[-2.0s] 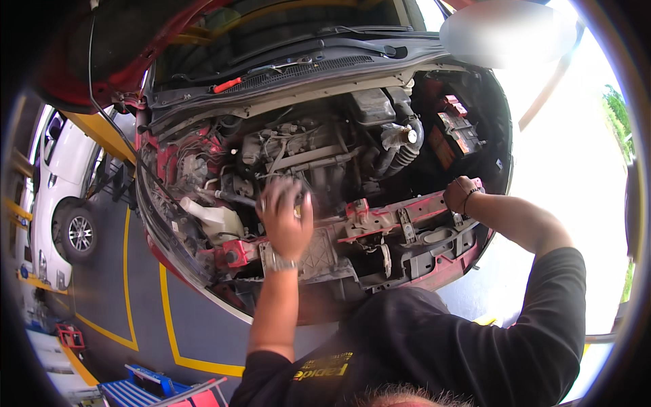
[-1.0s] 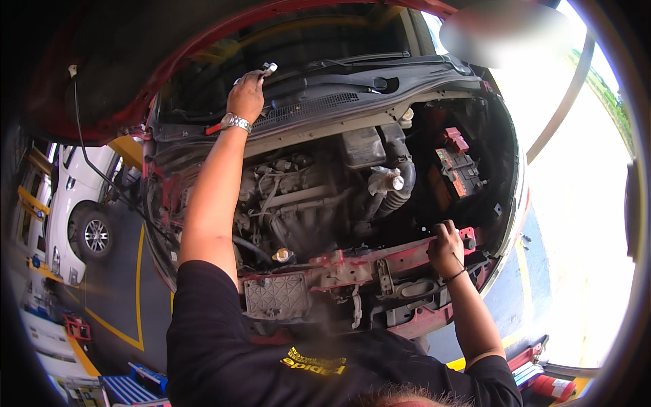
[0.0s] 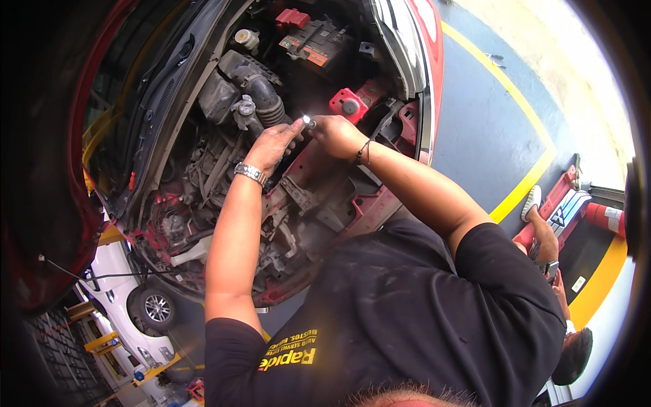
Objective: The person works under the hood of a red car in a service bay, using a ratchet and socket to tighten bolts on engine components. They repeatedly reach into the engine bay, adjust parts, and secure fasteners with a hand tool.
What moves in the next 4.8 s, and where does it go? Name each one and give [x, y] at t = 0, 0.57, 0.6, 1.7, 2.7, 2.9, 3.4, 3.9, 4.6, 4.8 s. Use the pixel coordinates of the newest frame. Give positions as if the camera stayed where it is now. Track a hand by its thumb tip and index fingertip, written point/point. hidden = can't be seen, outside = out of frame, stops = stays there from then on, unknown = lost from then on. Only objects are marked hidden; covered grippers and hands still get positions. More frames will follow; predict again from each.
ratchet wrench with blue handle: [301, 126] [301, 161] [303, 162] [320, 169] [327, 164] [309, 169] [305, 171] [276, 221] [298, 194] [295, 177]
left hand: [300, 120]/[301, 138] [305, 126]/[310, 145] [303, 126]/[309, 145] [308, 117]/[321, 134] [322, 113]/[320, 121] [325, 123]/[319, 128] [307, 118]/[311, 127] [256, 176]/[269, 182] [251, 199]/[260, 192] [251, 198]/[258, 187]
right hand: [312, 133]/[313, 131] [312, 137]/[309, 135] [312, 137]/[309, 135] [316, 130]/[314, 129] [396, 88]/[382, 87] [418, 107]/[407, 107] [389, 122]/[385, 124] [392, 127]/[387, 130] [382, 133]/[378, 139] [376, 143]/[372, 149]

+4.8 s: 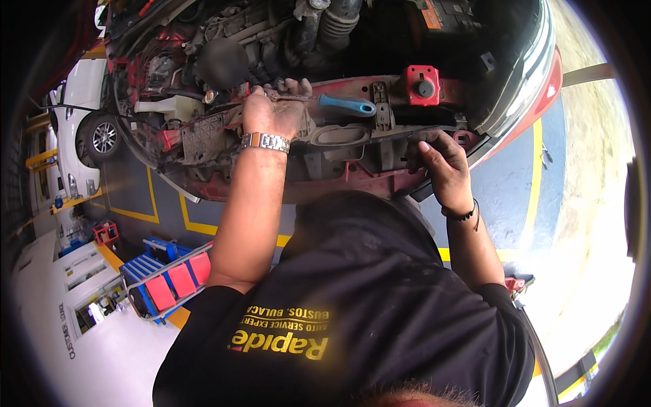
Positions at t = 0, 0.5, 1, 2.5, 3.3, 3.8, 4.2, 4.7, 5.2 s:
ratchet wrench with blue handle: [316, 101] [286, 126] [283, 131] [344, 77] [334, 100] [334, 101] [343, 100] [332, 94] [326, 89]
left hand: [255, 88]/[271, 83] [265, 68]/[275, 84] [285, 68]/[289, 83] [242, 99]/[250, 96] [142, 15]/[141, 14] [138, 13]/[138, 13] [139, 42]/[142, 36] [228, 120]/[231, 116] [228, 118]/[229, 112]
right hand: [423, 143]/[412, 142] [412, 158]/[402, 157] [414, 158]/[407, 160] [330, 87]/[346, 84] [320, 102]/[330, 102] [322, 103]/[331, 101] [325, 102]/[340, 102] [312, 99]/[332, 95] [308, 96]/[330, 84]

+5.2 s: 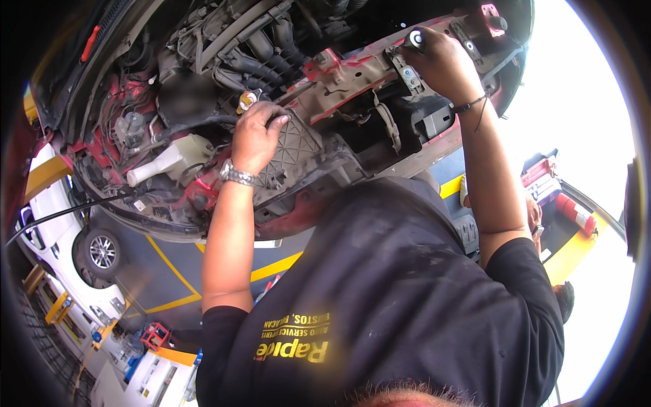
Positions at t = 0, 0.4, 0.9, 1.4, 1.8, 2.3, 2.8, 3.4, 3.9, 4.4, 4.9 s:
ratchet wrench with blue handle: [416, 39] [411, 37] [412, 36] [415, 36] [417, 35] [418, 34] [417, 34] [418, 32] [426, 24] [353, 76] [415, 117]
chrome socket with extension bar: hidden hidden hidden hidden hidden hidden hidden hidden [402, 42] [300, 98] [369, 123]
left hand: [285, 118]/[282, 110] [287, 121]/[283, 112] [288, 123]/[289, 111] [290, 121]/[286, 111] [292, 117]/[288, 109] [291, 119]/[293, 109] [294, 117]/[289, 105] [296, 116]/[292, 107] [295, 117]/[290, 106] [294, 118]/[293, 105] [161, 64]/[157, 65]
right hand: [403, 49]/[411, 34] [401, 48]/[411, 33] [401, 49]/[413, 37] [402, 46]/[413, 35] [404, 46]/[413, 35] [402, 48]/[414, 35] [404, 46]/[414, 36] [404, 47]/[415, 33] [408, 38]/[414, 18] [315, 105]/[310, 82] [381, 131]/[391, 106]

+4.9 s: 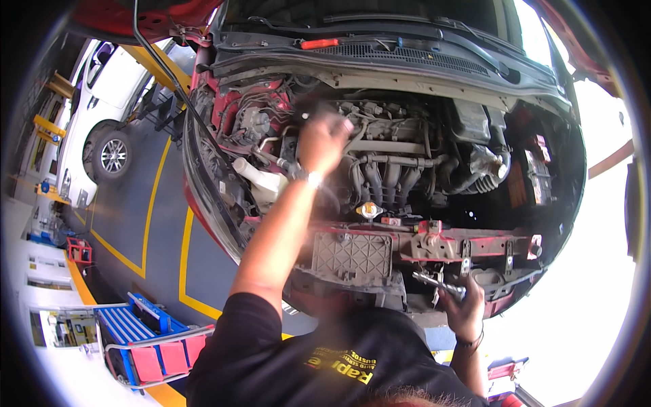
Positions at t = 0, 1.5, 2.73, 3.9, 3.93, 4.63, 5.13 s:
ratchet wrench with blue handle: [462, 293] [458, 299] [431, 330] [416, 324] [416, 322] [351, 215] [321, 218]
chrome socket with extension bar: [435, 283] [434, 286] [409, 319] [390, 315] [390, 312] [308, 219] [316, 220]
left hand: [349, 130]/[343, 126] [317, 233]/[319, 225] [318, 240]/[316, 232] [319, 234]/[320, 225] [320, 233]/[321, 223] [314, 229]/[308, 204] [324, 229]/[314, 190]
right hand: [439, 291]/[453, 280] [439, 298]/[448, 284] [412, 328]/[420, 316] [394, 325]/[407, 311] [394, 323]/[407, 308] [318, 229]/[321, 210] [316, 231]/[318, 211]

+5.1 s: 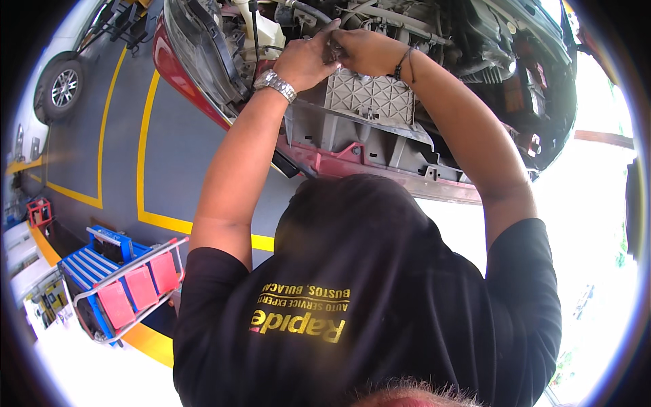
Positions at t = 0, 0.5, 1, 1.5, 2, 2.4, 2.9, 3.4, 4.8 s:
ratchet wrench with blue handle: [341, 51] [360, 45] [370, 28] [344, 55] [347, 58] [350, 35] [344, 59] [346, 36] hidden
chrome socket with extension bar: [333, 53] [333, 52] [336, 61] [332, 64] [339, 64] [341, 63] [334, 65] [337, 66] [332, 64]
left hand: [338, 67]/[336, 22] [334, 67]/[329, 22] [327, 118]/[320, 64] [321, 115]/[314, 69] [322, 112]/[316, 68] [324, 110]/[318, 69] stops
right hand: [335, 62]/[335, 45] [339, 66]/[336, 47] [345, 67]/[340, 51] [338, 69]/[345, 56] [348, 69]/[349, 50] [342, 70]/[342, 52] [342, 66]/[355, 55] [344, 69]/[344, 56] [337, 65]/[348, 56]

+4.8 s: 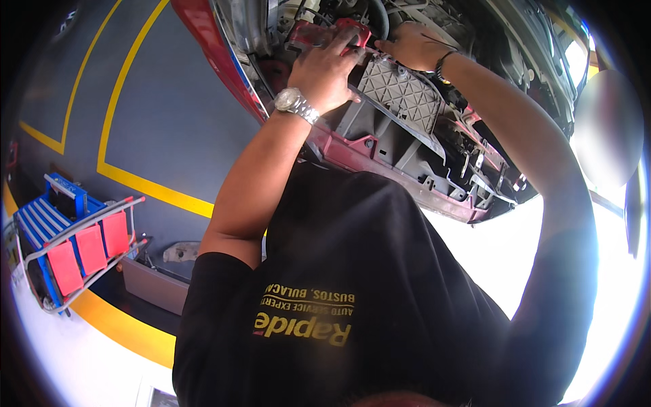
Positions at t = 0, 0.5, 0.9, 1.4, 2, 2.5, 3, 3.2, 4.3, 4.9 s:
ratchet wrench with blue handle: hidden hidden hidden [384, 49] [385, 40] [399, 27] [413, 16] [415, 19] [433, 42] [444, 64]
left hand: [354, 92]/[366, 49] [353, 93]/[359, 52] [354, 93]/[360, 52] [353, 94]/[357, 52] [354, 96]/[355, 53] [354, 96]/[357, 53] [351, 98]/[359, 53] [352, 96]/[359, 47] [355, 97]/[364, 47] [347, 98]/[349, 56]
right hand: [380, 53]/[391, 48] [379, 50]/[400, 51] [383, 54]/[397, 51] [385, 59]/[388, 47] [376, 56]/[391, 48] [376, 57]/[391, 50] [386, 63]/[386, 51] [373, 56]/[386, 48] [380, 39]/[393, 40] [438, 76]/[435, 55]

